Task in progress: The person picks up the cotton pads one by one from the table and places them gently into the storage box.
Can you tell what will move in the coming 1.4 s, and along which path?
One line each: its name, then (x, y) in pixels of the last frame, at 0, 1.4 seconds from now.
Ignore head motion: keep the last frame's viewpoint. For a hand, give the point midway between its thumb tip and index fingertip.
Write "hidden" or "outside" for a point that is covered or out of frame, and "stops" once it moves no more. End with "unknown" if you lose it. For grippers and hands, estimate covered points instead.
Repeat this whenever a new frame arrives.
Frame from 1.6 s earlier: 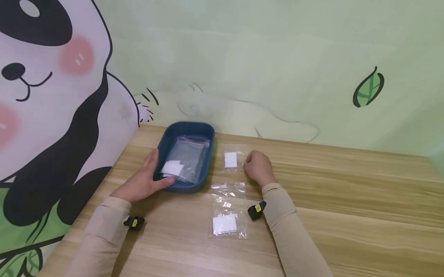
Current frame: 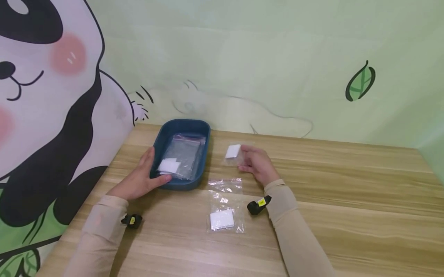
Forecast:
small clear zip bag with white cotton pad: (237, 153) (232, 127)
right hand: (238, 149) (234, 130)

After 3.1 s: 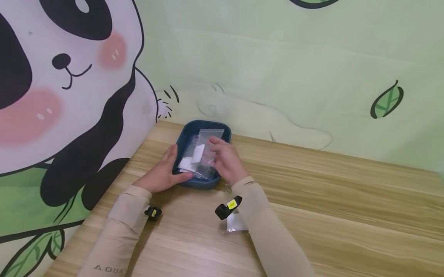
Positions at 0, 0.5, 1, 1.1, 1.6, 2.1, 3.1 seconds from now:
small clear zip bag with white cotton pad: (205, 152) (195, 157) stops
right hand: (208, 142) (196, 146) (197, 149) (197, 150) (195, 150) (202, 144) (199, 148)

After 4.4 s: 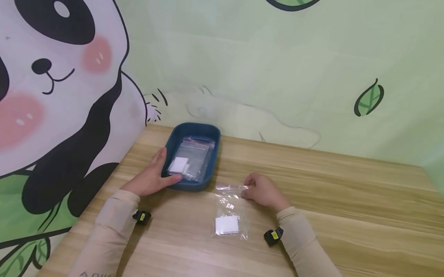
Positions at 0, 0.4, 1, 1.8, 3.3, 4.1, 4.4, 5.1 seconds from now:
large clear zip bag with white cotton pad: hidden hidden (217, 212) (230, 193) (226, 197) (219, 203) (227, 179) (224, 163)

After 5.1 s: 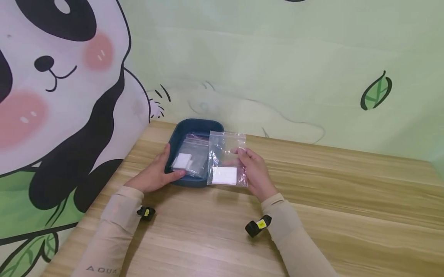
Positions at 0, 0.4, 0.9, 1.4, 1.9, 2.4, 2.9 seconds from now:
large clear zip bag with white cotton pad: (227, 159) (221, 153) (208, 151) (202, 146) (190, 149) (189, 151) (187, 155)
right hand: (231, 150) (223, 144) (215, 140) (207, 138) (196, 139) (198, 140) (194, 147)

